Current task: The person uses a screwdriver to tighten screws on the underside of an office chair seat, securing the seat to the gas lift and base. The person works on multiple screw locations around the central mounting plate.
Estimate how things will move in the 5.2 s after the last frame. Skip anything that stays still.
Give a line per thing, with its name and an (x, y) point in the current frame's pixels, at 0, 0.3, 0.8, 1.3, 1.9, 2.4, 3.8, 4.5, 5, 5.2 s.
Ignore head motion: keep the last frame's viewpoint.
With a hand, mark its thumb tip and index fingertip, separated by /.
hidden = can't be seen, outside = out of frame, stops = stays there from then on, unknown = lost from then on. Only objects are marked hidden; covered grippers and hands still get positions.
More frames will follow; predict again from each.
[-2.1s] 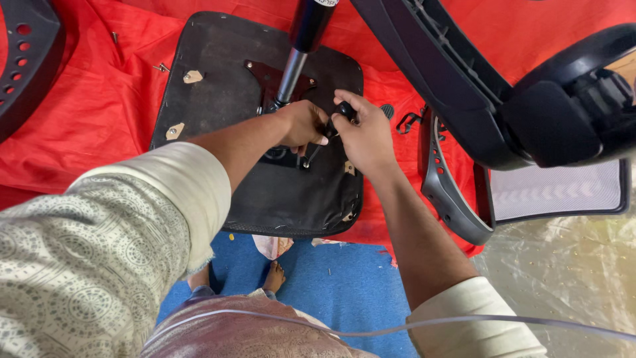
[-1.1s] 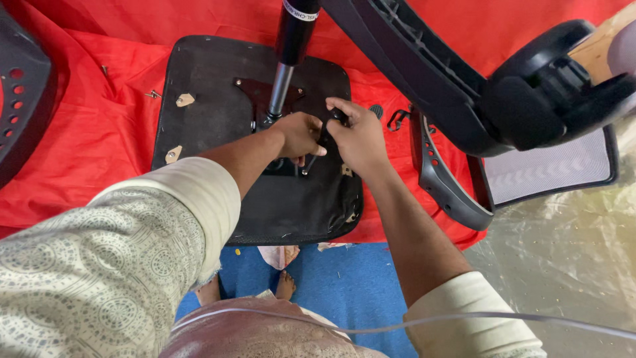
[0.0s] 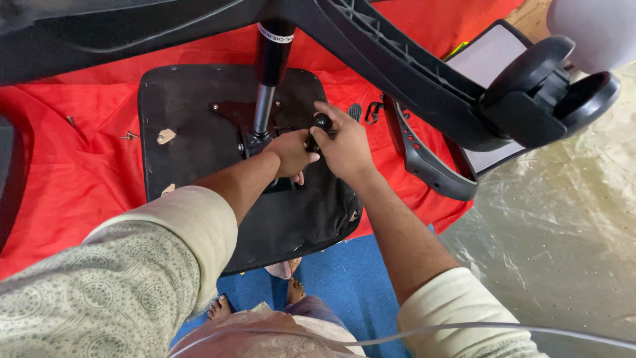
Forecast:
black-handled screwdriver: (315, 139) (312, 141) (316, 143) (318, 145) (312, 146) (312, 148) (313, 147) (313, 150) stops
left hand: (316, 155)/(316, 150) (316, 159)/(315, 156) (307, 157)/(313, 153) (308, 158)/(310, 146) (309, 161)/(312, 150) (310, 166)/(309, 157) (311, 164)/(310, 154) (309, 168)/(306, 162) (311, 168)/(311, 158) (311, 172)/(306, 159)
right hand: (313, 131)/(317, 104) (302, 131)/(309, 113) (321, 137)/(313, 114) (324, 133)/(318, 111) (316, 141)/(311, 122) (307, 147)/(312, 115) (317, 141)/(312, 116) (309, 145)/(315, 126) (310, 145)/(313, 123) (311, 147)/(311, 132)

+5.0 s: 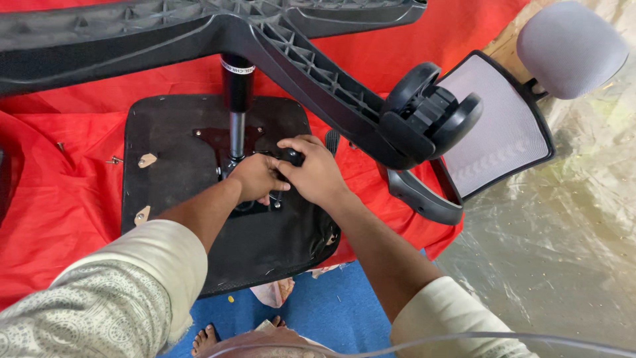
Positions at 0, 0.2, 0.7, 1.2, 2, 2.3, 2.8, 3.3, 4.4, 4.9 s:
left hand: (287, 187)/(289, 178) (286, 191)/(284, 178) (286, 193)/(285, 185) (286, 192)/(282, 188) (281, 191)/(285, 174) (286, 193)/(280, 188) (283, 199)/(281, 192) (283, 197)/(281, 191) (280, 193)/(282, 184) (283, 200)/(280, 188)
right hand: (279, 164)/(283, 144) (281, 166)/(282, 152) (278, 167)/(279, 155) (275, 168)/(279, 154) (282, 165)/(284, 141) (277, 169)/(275, 152) (278, 176)/(269, 154) (276, 174)/(271, 152) (279, 169)/(277, 144) (273, 172)/(273, 157)

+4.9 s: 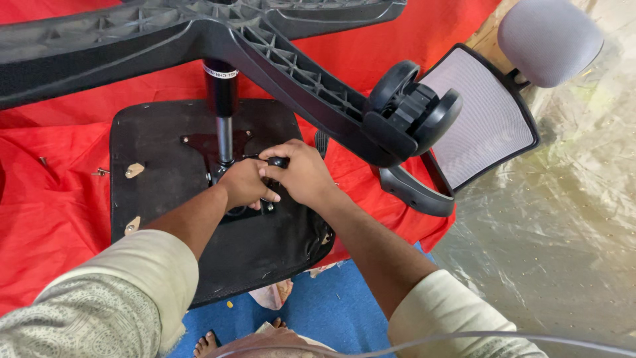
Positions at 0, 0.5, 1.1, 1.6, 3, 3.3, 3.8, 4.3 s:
left hand: (277, 199)/(273, 188) (278, 193)/(274, 187) (280, 197)/(275, 188) (275, 192)/(273, 188) (278, 189)/(276, 176) (275, 186)/(280, 175) stops
right hand: (263, 172)/(262, 157) (264, 169)/(264, 155) (262, 173)/(264, 158) (261, 169)/(263, 147) (268, 167)/(267, 152) (275, 167)/(268, 141) (280, 170)/(273, 146) (276, 170)/(273, 147)

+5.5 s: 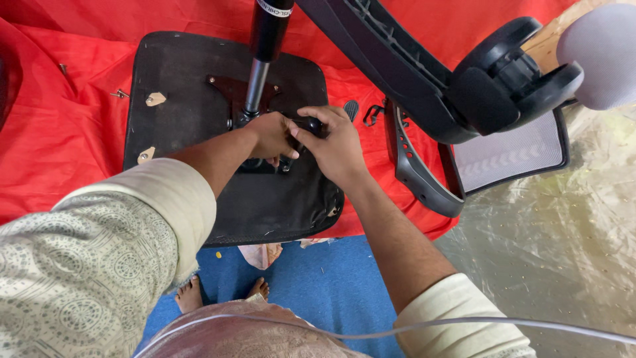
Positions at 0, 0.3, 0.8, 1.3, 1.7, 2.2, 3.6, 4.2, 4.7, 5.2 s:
black-handled screwdriver: (297, 138) (301, 138) (299, 138) (303, 134) (300, 121) (295, 114) (314, 121) (318, 133) (329, 142) (357, 145)
small silver screw: (285, 168) (285, 168) (285, 168) (285, 168) (285, 168) hidden (366, 175) (359, 167) (362, 163) hidden
left hand: (297, 157)/(298, 146) (297, 157)/(302, 144) (299, 161)/(296, 150) (306, 153)/(300, 150) (303, 136)/(303, 134) (302, 124)/(298, 129) (320, 131)/(309, 140) (331, 144)/(319, 148) (343, 149)/(331, 149) (356, 158)/(349, 147)
right hand: (295, 131)/(301, 111) (302, 133)/(304, 107) (300, 137)/(302, 106) (313, 117)/(317, 104) (311, 168)/(308, 158) (296, 185)/(291, 170) (357, 177)/(357, 173) (345, 170)/(346, 164) (358, 164)/(358, 164) (363, 155)/(357, 150)

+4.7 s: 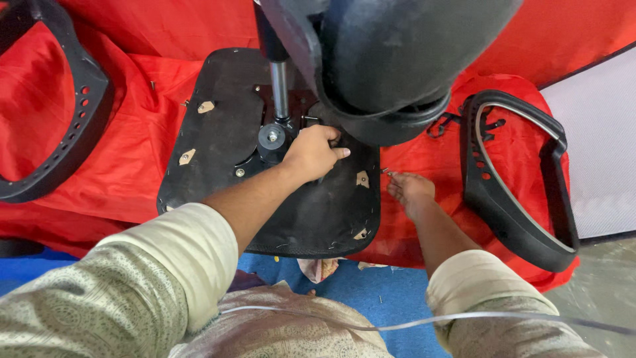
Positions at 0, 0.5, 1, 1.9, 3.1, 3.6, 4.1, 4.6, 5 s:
black-handled screwdriver: (332, 143) (369, 150) (349, 143) (239, 128) (230, 128) (228, 119) (220, 124) (214, 124) (211, 126)
left hand: (346, 152)/(335, 151) (364, 164)/(362, 151) (343, 160)/(343, 142) (206, 189)/(235, 158) (225, 185)/(251, 157) (218, 183)/(247, 154) (217, 184)/(247, 153) (219, 186)/(246, 159) (220, 185)/(247, 161)
right hand: (396, 175)/(396, 175) (389, 163)/(384, 157) (345, 137)/(345, 134) (239, 123)/(251, 104) (232, 129)/(233, 108) (218, 106)/(241, 98) (213, 125)/(218, 116) (219, 129)/(213, 101) (208, 128)/(214, 107)

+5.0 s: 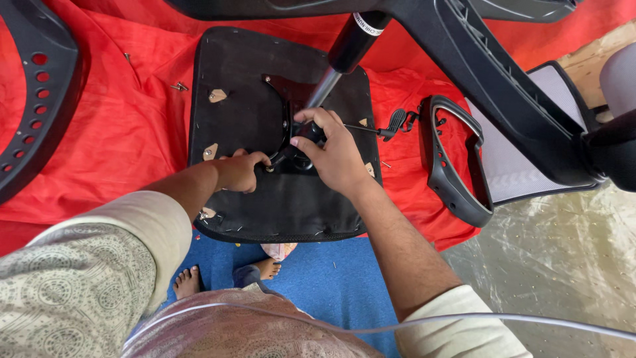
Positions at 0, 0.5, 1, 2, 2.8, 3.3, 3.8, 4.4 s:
left hand: (249, 192)/(270, 165) (249, 193)/(273, 164) (250, 193)/(270, 165) (247, 197)/(272, 167) (244, 200)/(273, 170) (244, 205)/(272, 169) stops
right hand: (294, 144)/(299, 123) (285, 132)/(286, 121) (295, 139)/(292, 119) (274, 140)/(275, 112) (273, 139)/(277, 107) (269, 137)/(274, 121) (276, 134)/(277, 115) (281, 143)/(277, 117)

